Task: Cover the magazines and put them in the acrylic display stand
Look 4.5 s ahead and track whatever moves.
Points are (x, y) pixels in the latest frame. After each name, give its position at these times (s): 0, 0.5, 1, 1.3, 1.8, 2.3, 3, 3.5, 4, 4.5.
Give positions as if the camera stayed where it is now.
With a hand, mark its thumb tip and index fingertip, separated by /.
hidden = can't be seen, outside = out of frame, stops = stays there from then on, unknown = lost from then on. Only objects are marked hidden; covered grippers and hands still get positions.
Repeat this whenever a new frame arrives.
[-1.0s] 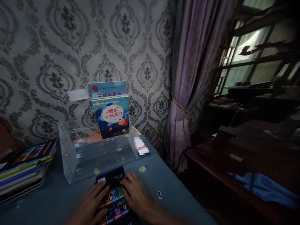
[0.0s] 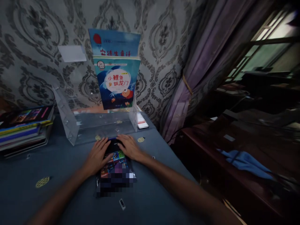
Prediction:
dark blue glossy magazine: (114, 166) (114, 163) (113, 164) (121, 161) (127, 162) stops
left hand: (112, 153)/(111, 142) (111, 151)/(111, 142) (111, 150)/(108, 143) (119, 151)/(116, 144) (124, 149)/(122, 143) (123, 149)/(122, 143) (130, 146)/(133, 139) (132, 145)/(135, 138) (132, 145)/(136, 139) (134, 149)/(141, 144)
right hand: (119, 144)/(116, 139) (123, 144)/(119, 139) (123, 144)/(119, 139) (126, 144)/(123, 139) (131, 143)/(127, 138) (132, 143)/(127, 138) (136, 138)/(130, 132) (137, 139)/(130, 131) (138, 139)/(131, 132) (138, 139)/(130, 134)

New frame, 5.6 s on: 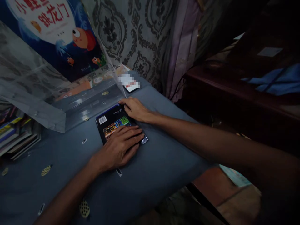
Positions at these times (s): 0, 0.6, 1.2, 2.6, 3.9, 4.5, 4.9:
left hand: (138, 145)/(148, 137) (143, 145)/(150, 136) (91, 126)/(97, 121) (93, 126)/(98, 121) (99, 127)/(100, 119) (106, 127)/(105, 121) (93, 138)/(104, 128)
right hand: (125, 106)/(118, 104) (124, 108)/(117, 107) (118, 116)/(115, 116) (119, 165)/(111, 166) (125, 124)/(121, 121) (125, 124)/(119, 111) (131, 107)/(122, 107)

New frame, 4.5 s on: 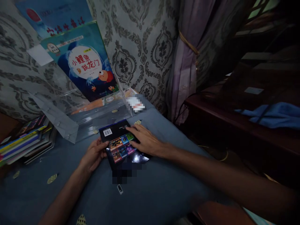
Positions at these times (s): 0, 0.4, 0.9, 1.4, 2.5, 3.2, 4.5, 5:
dark blue glossy magazine: (123, 147) (123, 143) (129, 151) (129, 150) (131, 150) (129, 149) (128, 147) (128, 147)
left hand: (112, 141)/(112, 136) (103, 149)/(112, 141) (107, 161)/(119, 151) (104, 145)/(108, 141) (127, 129)/(132, 124) (127, 131)/(135, 128) (140, 157)/(152, 154) (141, 167)/(155, 161)
right hand: (129, 140)/(125, 128) (135, 126)/(128, 126) (140, 132)/(129, 134) (134, 134)/(129, 133) (134, 135)/(129, 135) (139, 127)/(131, 117) (135, 130)/(129, 123) (135, 132)/(128, 125)

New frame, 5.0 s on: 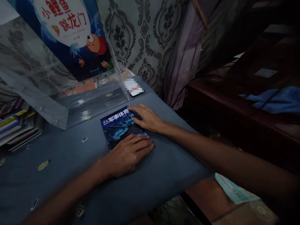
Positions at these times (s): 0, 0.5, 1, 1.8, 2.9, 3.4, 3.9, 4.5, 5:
left hand: (139, 153)/(154, 146) (136, 159)/(148, 153) (108, 174)/(122, 164) (97, 126)/(105, 121) (103, 128)/(106, 122) (105, 132)/(106, 121) (144, 187)/(148, 150) (136, 139)/(131, 119) (120, 133)/(114, 119)
right hand: (132, 118)/(125, 109) (129, 124)/(124, 120) (129, 124)/(123, 121) (129, 124)/(123, 121) (113, 140)/(109, 125) (121, 122)/(117, 113) (121, 120)/(118, 112) (121, 116)/(117, 111) (124, 125)/(124, 120)

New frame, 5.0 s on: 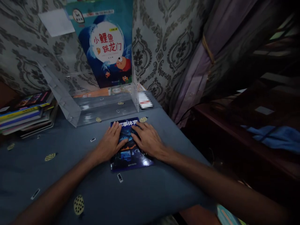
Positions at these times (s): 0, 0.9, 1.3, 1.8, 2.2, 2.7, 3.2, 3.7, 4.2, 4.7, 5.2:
dark blue glossy magazine: (130, 144) (110, 140) (111, 140) (111, 140) (108, 141) (113, 140) (115, 136) (115, 135) (115, 136) (115, 135) (115, 138)
left hand: (127, 139)/(123, 125) (126, 141)/(123, 137) (125, 139)/(124, 137) (124, 140)/(124, 137) (125, 142)/(123, 137) (125, 136)/(123, 129) (125, 156)/(125, 136) (123, 155)/(126, 146) (123, 152)/(126, 148) (122, 153)/(127, 146) (119, 124)/(125, 123)
right hand: (133, 133)/(132, 128) (140, 122)/(134, 120) (141, 122)/(134, 118) (140, 125)/(131, 121) (134, 134)/(130, 136) (125, 127)/(122, 122) (125, 123)/(120, 119) (128, 127)/(121, 123) (137, 136)/(128, 132) (133, 148)/(130, 153) (133, 150)/(133, 157)

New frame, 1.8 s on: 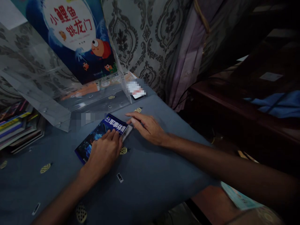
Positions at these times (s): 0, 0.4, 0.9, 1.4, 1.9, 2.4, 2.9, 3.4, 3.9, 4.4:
dark blue glossy magazine: (103, 141) (102, 142) (108, 139) (109, 134) (108, 135) (107, 135) (107, 135) (108, 138) stops
left hand: (119, 138)/(119, 134) (121, 139)/(118, 134) (119, 133)/(117, 126) (123, 154)/(120, 133) (120, 154)/(122, 143) (119, 151)/(122, 145) (119, 152)/(123, 144) (112, 121)/(118, 118) (95, 124)/(104, 119) (94, 129)/(100, 121)
right hand: (131, 119)/(122, 116) (128, 130)/(125, 132) (119, 123)/(115, 118) (118, 118)/(113, 115) (121, 122)/(114, 120) (131, 132)/(121, 129) (128, 146)/(127, 151) (128, 148)/(130, 154) (128, 147)/(132, 154) (119, 129)/(114, 129)

